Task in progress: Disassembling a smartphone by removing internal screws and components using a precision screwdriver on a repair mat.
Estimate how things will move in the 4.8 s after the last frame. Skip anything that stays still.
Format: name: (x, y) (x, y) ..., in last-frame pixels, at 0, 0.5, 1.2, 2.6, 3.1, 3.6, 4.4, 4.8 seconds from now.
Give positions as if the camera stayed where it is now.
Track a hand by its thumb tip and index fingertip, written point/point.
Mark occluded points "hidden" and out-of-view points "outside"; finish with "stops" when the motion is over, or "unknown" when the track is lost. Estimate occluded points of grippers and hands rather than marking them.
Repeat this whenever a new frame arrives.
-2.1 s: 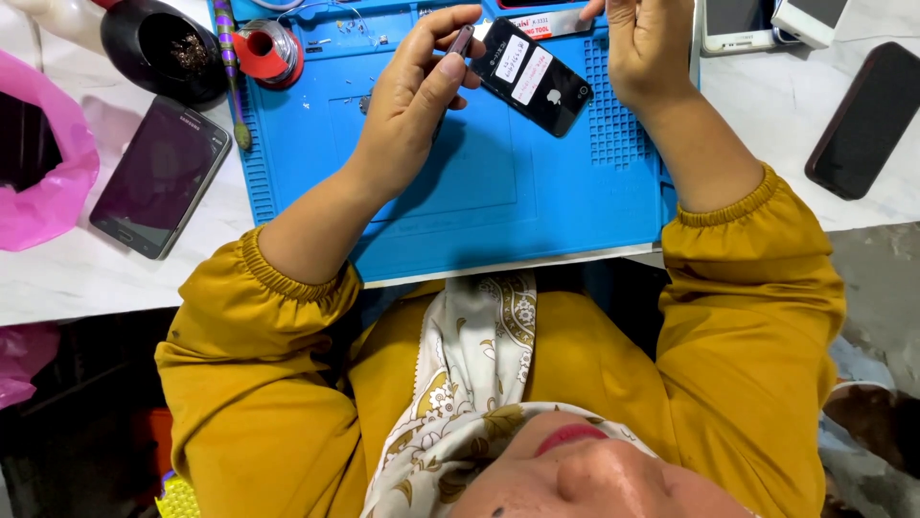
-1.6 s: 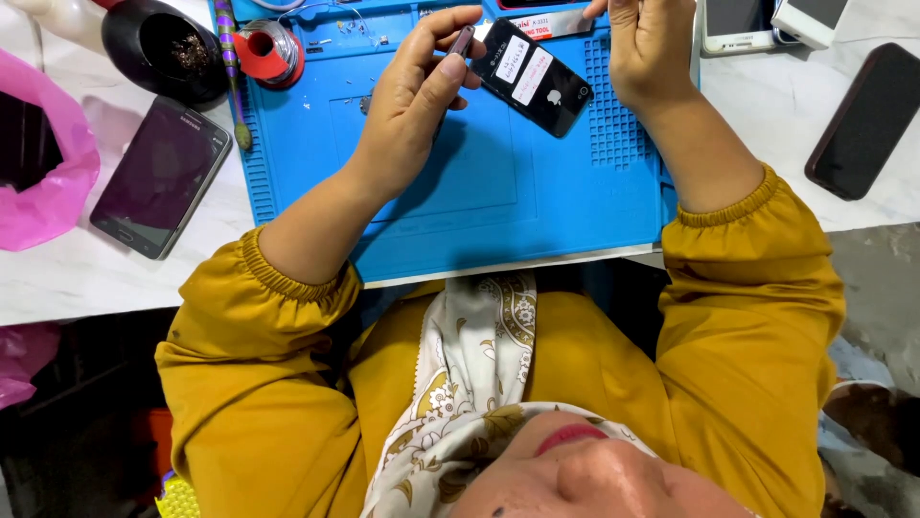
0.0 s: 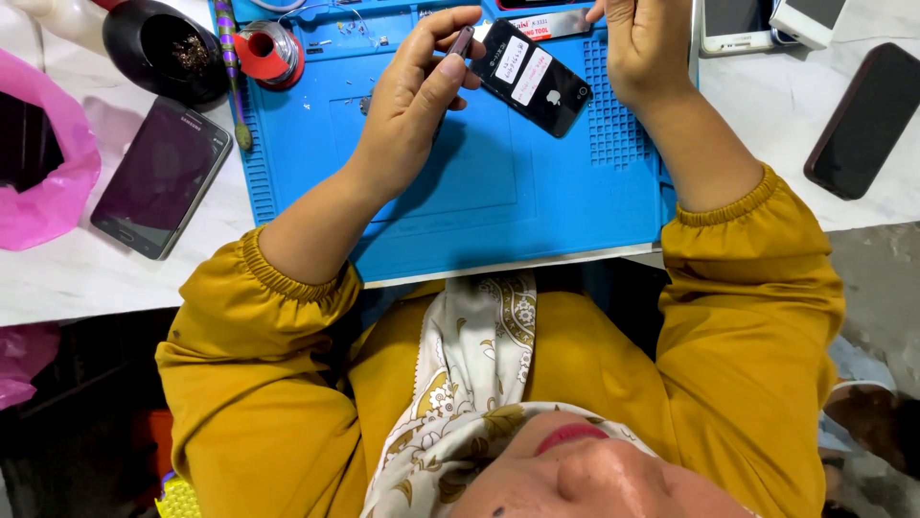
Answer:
opened smartphone chassis: (451, 65) (451, 65) (450, 67) (450, 74) (419, 110) (421, 95) (434, 102) (442, 61)
black precision screwdriver: hidden (615, 11) (585, 13) (495, 380) (559, 69) (530, 90) (512, 90) (508, 86)
left hand: (452, 67)/(472, 18) (452, 68)/(472, 19) (451, 68)/(470, 17) (451, 42)/outside (366, 45)/(443, 56) (384, 40)/(453, 49) (419, 55)/(460, 24) (441, 62)/(462, 26)

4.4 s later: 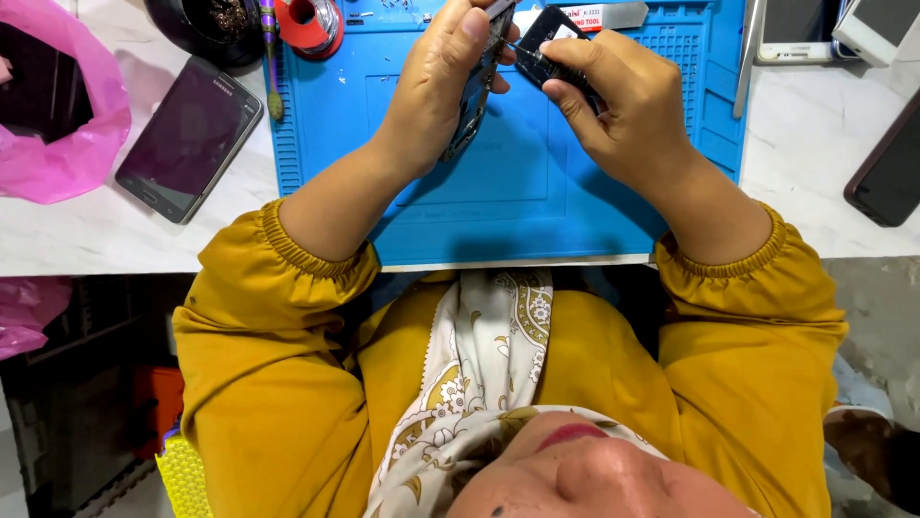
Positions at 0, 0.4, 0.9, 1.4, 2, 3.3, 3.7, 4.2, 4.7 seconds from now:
opened smartphone chassis: (479, 79) (492, 36) (496, 34) (499, 31) (484, 76) hidden (469, 76) (485, 85) (496, 68)
black precision screwdriver: (561, 73) (555, 69) (570, 76) (573, 73) (593, 62) (564, 60) (593, 65) (570, 64) (559, 71)
left hand: (472, 26)/outside (493, 36)/(516, 1) (498, 41)/(521, 14) (502, 35)/(522, 8) (471, 10)/(515, 14) unknown
right hand: (548, 83)/(549, 53) (551, 65)/(549, 44) (541, 87)/(589, 22) (550, 86)/outside (566, 71)/(574, 48) (533, 61)/(548, 32) (578, 79)/(580, 41) (564, 78)/(564, 46) (565, 70)/(561, 56)

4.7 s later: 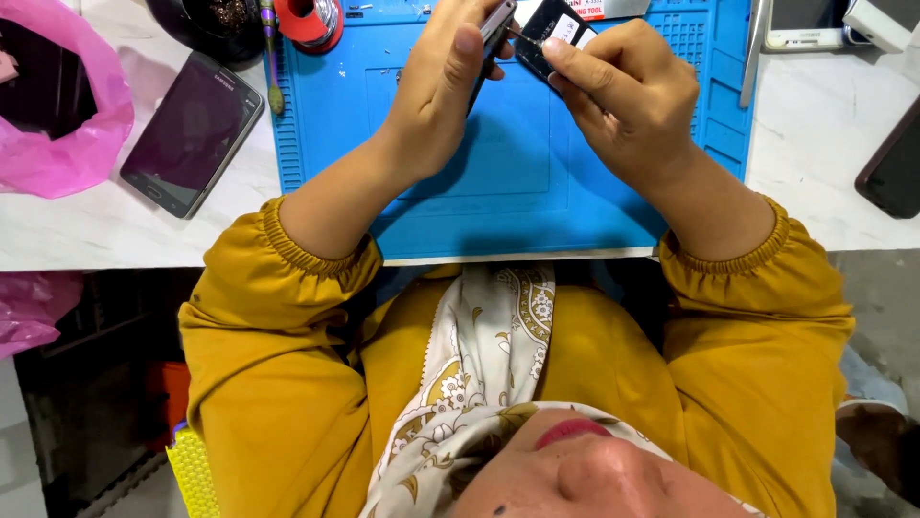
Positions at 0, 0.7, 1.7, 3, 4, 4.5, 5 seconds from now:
opened smartphone chassis: (486, 60) (494, 56) (501, 51) (491, 63) (453, 61) (456, 61) (461, 70)
black precision screwdriver: (552, 63) (559, 80) (582, 65) (584, 65) (529, 102) (512, 119) (512, 119)
smartphone in red case: hidden outside outside outside outside (856, 27) outside
left hand: (462, 40)/(524, 4) (524, 83)/outside (503, 49)/(529, 6) (496, 40)/outside (447, 1)/outside outside (500, 9)/outside
right hand: (558, 63)/(553, 47) (564, 44)/(541, 89) (561, 66)/(589, 16) (551, 76)/outside (521, 72)/(556, 13) unknown

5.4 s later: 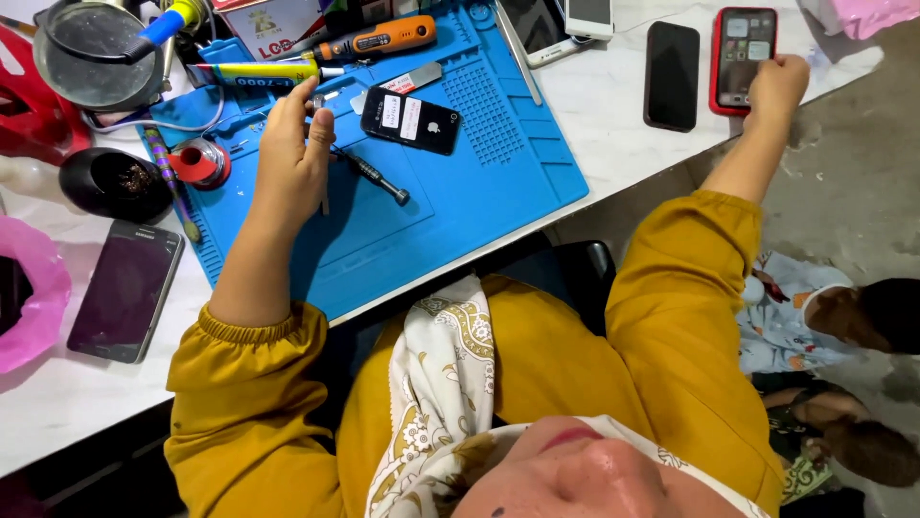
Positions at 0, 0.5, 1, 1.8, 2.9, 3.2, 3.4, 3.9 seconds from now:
opened smartphone chassis: (321, 151) (307, 149) (279, 136) (317, 162) stops
black precision screwdriver: (374, 176) (374, 176) (363, 182) (370, 121) (370, 122) (371, 121) (371, 120) (381, 104)
smartphone in red case: (743, 60) (677, 94) stops
left hand: (324, 110)/(315, 76) (281, 110)/(298, 75) (225, 102)/(253, 56) (280, 119)/(325, 91) (292, 123)/(327, 96) stops
right hand: (768, 67)/(760, 66) (613, 6)/outside (379, 196)/(378, 173) (376, 131)/(361, 109) (377, 130)/(361, 111) (377, 129)/(361, 109) (377, 130)/(362, 110) (388, 118)/(382, 94)

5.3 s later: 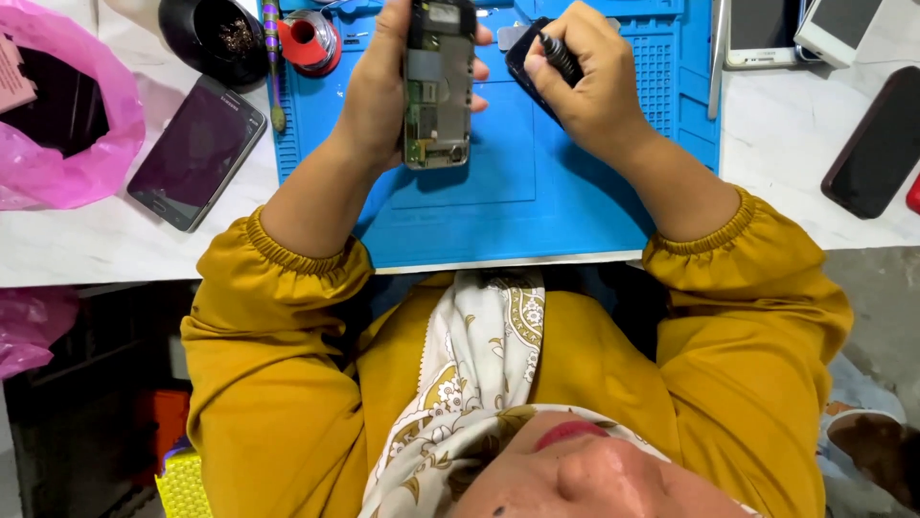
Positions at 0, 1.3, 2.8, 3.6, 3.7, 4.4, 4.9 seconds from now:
opened smartphone chassis: (438, 83) (439, 79) (445, 120) (443, 127) stops
black precision screwdriver: (561, 59) (529, 79) (543, 89) (518, 81) (535, 85) stops
left hand: (404, 4)/(484, 22) outside (470, 39)/(491, 42) (466, 44)/(494, 69) (465, 43)/(493, 71) (472, 45)/(497, 49) (470, 41)/(496, 44)
right hand: (531, 56)/(540, 68) (520, 92)/(507, 57) (529, 85)/(525, 72) (526, 75)/(525, 105) (517, 89)/(533, 97) (539, 63)/(530, 42) (517, 99)/outside

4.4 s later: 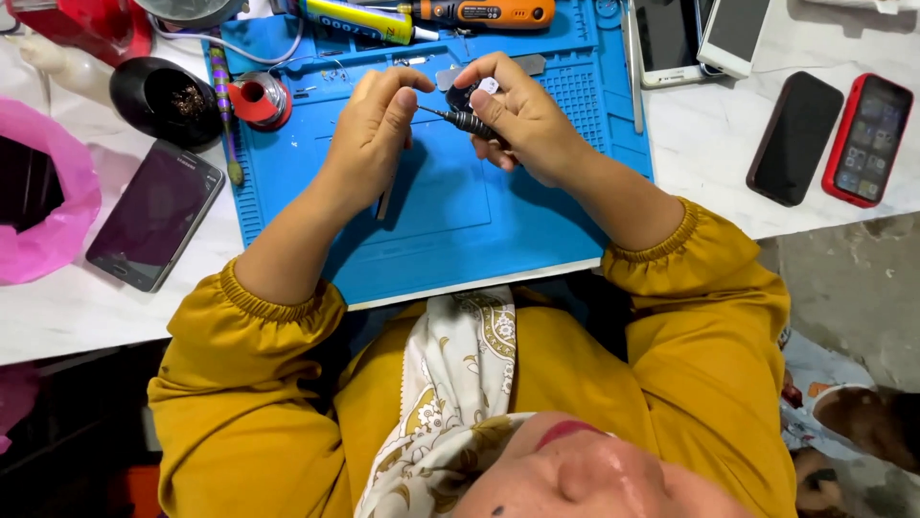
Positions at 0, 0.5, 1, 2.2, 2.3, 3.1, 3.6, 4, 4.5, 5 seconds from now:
opened smartphone chassis: (391, 170) (390, 170) (388, 168) (376, 142) (374, 141) (418, 195) (411, 175) stops
black precision screwdriver: (471, 124) (474, 121) (469, 125) (468, 113) (475, 101) (468, 138) (478, 124) (468, 144) (469, 156) (479, 142)
left hand: (406, 94)/(433, 94) (404, 90)/(431, 89) (400, 88)/(430, 85) (358, 60)/(421, 74) (350, 58)/(422, 71) (432, 111)/(474, 132) (405, 95)/(459, 86) (397, 90)/(448, 74) (402, 103)/(458, 104) (404, 101)/(459, 109)
right hand: (470, 103)/(462, 85) (456, 136)/(471, 38) (466, 108)/(455, 71) (462, 126)/(454, 99) (470, 110)/(465, 81) (445, 142)/(442, 132) (453, 123)/(466, 126) (435, 147)/(463, 139) (440, 147)/(468, 148) (447, 143)/(454, 119)

